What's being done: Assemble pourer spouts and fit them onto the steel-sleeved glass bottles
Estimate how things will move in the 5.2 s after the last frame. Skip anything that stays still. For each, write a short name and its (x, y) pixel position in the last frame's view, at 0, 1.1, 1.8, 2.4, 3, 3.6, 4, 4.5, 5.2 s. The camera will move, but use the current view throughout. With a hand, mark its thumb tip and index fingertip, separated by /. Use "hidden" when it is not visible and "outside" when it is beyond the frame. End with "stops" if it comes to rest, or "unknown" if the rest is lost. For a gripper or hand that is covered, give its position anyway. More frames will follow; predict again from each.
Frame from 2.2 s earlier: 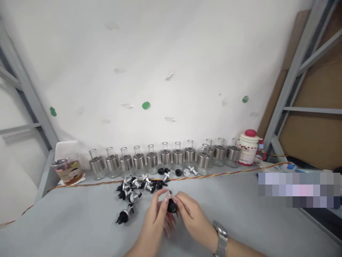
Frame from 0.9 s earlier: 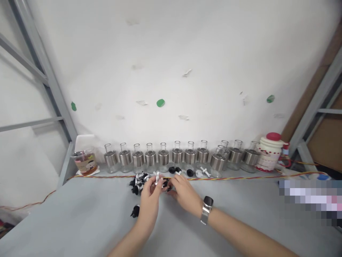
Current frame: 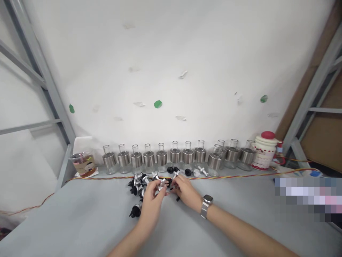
silver pourer spout with black stopper: hidden (175, 198) (175, 197) (170, 191) (166, 185) stops
right hand: (174, 189)/(172, 187) (197, 182)/(199, 180) (192, 185)/(190, 183) (182, 202)/(183, 196) (180, 203)/(180, 199) (181, 201)/(183, 198) (186, 198)/(186, 197) (184, 199)/(186, 198) (185, 199)/(183, 200)

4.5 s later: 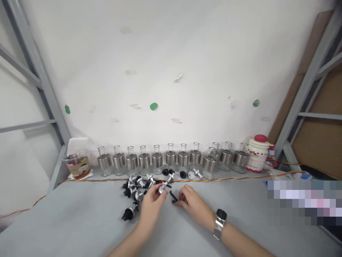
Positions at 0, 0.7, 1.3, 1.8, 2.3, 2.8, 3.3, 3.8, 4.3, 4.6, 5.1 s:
silver pourer spout with black stopper: (162, 188) (162, 188) (161, 189) (160, 188) (176, 201) (179, 206) (175, 206) (168, 196) (171, 207) (174, 209) (175, 213)
black spout flip lid: (174, 196) (173, 195) (173, 195) (176, 194) (179, 193) (179, 193) (179, 193) (183, 194) (188, 201) (182, 202) (179, 204)
small black spout tip: (173, 202) (173, 202) (173, 198) (174, 194) (186, 190) (181, 197) (180, 197) (178, 197) (177, 197) hidden hidden
left hand: (167, 190)/(164, 185) (167, 189)/(164, 184) (166, 190)/(163, 185) (164, 188)/(161, 184) (179, 201)/(172, 189) (181, 205)/(172, 188) (181, 204)/(174, 192) (176, 196)/(173, 194) (173, 194)/(177, 201) (176, 197)/(183, 205) (181, 207)/(183, 209)
right hand: (177, 202)/(180, 200) (178, 201)/(176, 203) (171, 202)/(169, 196) (175, 197)/(172, 197) (184, 188)/(186, 191) (182, 193)/(184, 197) (183, 189)/(179, 201) (181, 196)/(180, 196) (182, 190)/(186, 194) (180, 192)/(184, 197) (179, 196)/(182, 200)

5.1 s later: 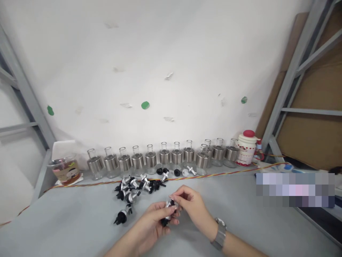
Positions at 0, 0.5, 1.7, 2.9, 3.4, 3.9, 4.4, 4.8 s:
left hand: (174, 206)/(176, 208) (166, 212)/(170, 213) (172, 212)/(169, 188) (166, 202)/(170, 210) (166, 201)/(169, 208) (165, 202)/(171, 208) (166, 201)/(169, 209) (171, 204)/(174, 213)
right hand: (173, 196)/(175, 198) (172, 200)/(178, 210) (176, 195)/(180, 204) (173, 195)/(177, 206) (173, 195)/(174, 197) (171, 198)/(170, 196) (173, 205)/(170, 205) (172, 199)/(168, 199)

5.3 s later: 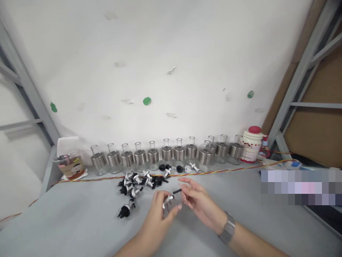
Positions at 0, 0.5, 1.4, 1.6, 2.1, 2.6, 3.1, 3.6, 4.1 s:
silver pourer spout with black stopper: (168, 201) (171, 207) (172, 208) (174, 212) (173, 215) (171, 215) (169, 212) stops
black spout flip lid: (177, 191) (175, 205) (177, 205) (177, 207) (179, 207) (177, 207) (175, 204) (173, 200) (173, 199)
left hand: (176, 204)/(174, 201) (177, 212)/(182, 208) (176, 204)/(179, 211) (177, 204)/(177, 214) (177, 202)/(177, 211) (174, 199)/(178, 207) (172, 197)/(172, 207) (170, 195)/(174, 203) (168, 196)/(173, 201)
right hand: (181, 186)/(180, 183) (182, 198)/(185, 192) (180, 198)/(184, 196) (179, 201)/(184, 199) (181, 199)/(184, 197) (180, 200)/(185, 199) (177, 199)/(181, 196) (178, 196)/(180, 202) (179, 197)/(180, 202)

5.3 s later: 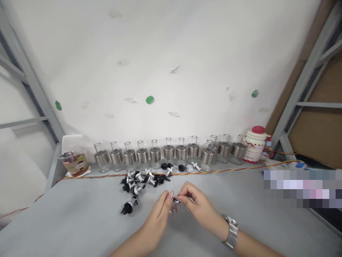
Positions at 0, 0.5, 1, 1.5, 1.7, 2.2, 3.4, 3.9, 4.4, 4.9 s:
silver pourer spout with black stopper: (173, 206) (170, 208) (162, 203) (159, 197) (161, 197) (156, 196) hidden hidden hidden (145, 192)
black spout flip lid: (176, 200) (173, 199) (168, 196) (165, 189) (165, 187) (160, 189) hidden hidden hidden hidden
silver pourer spout: (170, 171) (170, 171) (170, 171) (170, 171) (170, 171) (170, 171) (168, 172) (161, 190) (158, 187) (166, 191)
black ribbed stopper: (182, 168) (182, 168) (182, 168) (182, 168) (182, 168) (182, 168) (182, 168) (182, 168) (178, 168) (181, 183)
left hand: (171, 198)/(175, 204) (169, 197)/(173, 203) (169, 185)/(166, 197) (162, 181)/(162, 191) (162, 182)/(163, 186) (161, 180)/(161, 187) (157, 186)/(159, 184) (164, 183)/(168, 183) (157, 178)/(162, 178) (170, 188)/(170, 184)
right hand: (178, 195)/(183, 201) (177, 197)/(182, 201) (184, 181)/(181, 192) (181, 183)/(179, 196) (180, 184)/(178, 197) (180, 185)/(178, 198) (173, 173)/(167, 170) (175, 186)/(164, 170) (178, 170)/(177, 169) (182, 184)/(180, 182)

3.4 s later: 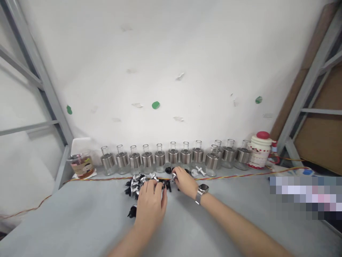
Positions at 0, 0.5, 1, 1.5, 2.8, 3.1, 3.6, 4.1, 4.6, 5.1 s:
silver pourer spout: (174, 176) (168, 193) (165, 191) (174, 195) (179, 205) (181, 207) (182, 209) (178, 202) (181, 207) (185, 222)
black ribbed stopper: (187, 171) (187, 171) (183, 172) (187, 187) (184, 207) (186, 209) (186, 212) (181, 198) (183, 202) (185, 215)
left hand: (163, 190)/(165, 188) (171, 187)/(174, 188) (163, 182)/(168, 182) (177, 192)/(176, 188) (182, 213)/(175, 213) (183, 218)/(177, 216) (186, 212)/(178, 219) (182, 205)/(174, 212) (181, 209)/(176, 208) (186, 217)/(181, 227)
right hand: (178, 177)/(172, 174) (181, 190)/(170, 174) (183, 174)/(182, 173) (188, 188)/(186, 186) (186, 201)/(189, 206) (187, 205)/(191, 209) (187, 210)/(188, 217) (187, 212)/(186, 212) (189, 213)/(189, 218) (189, 229)/(198, 233)

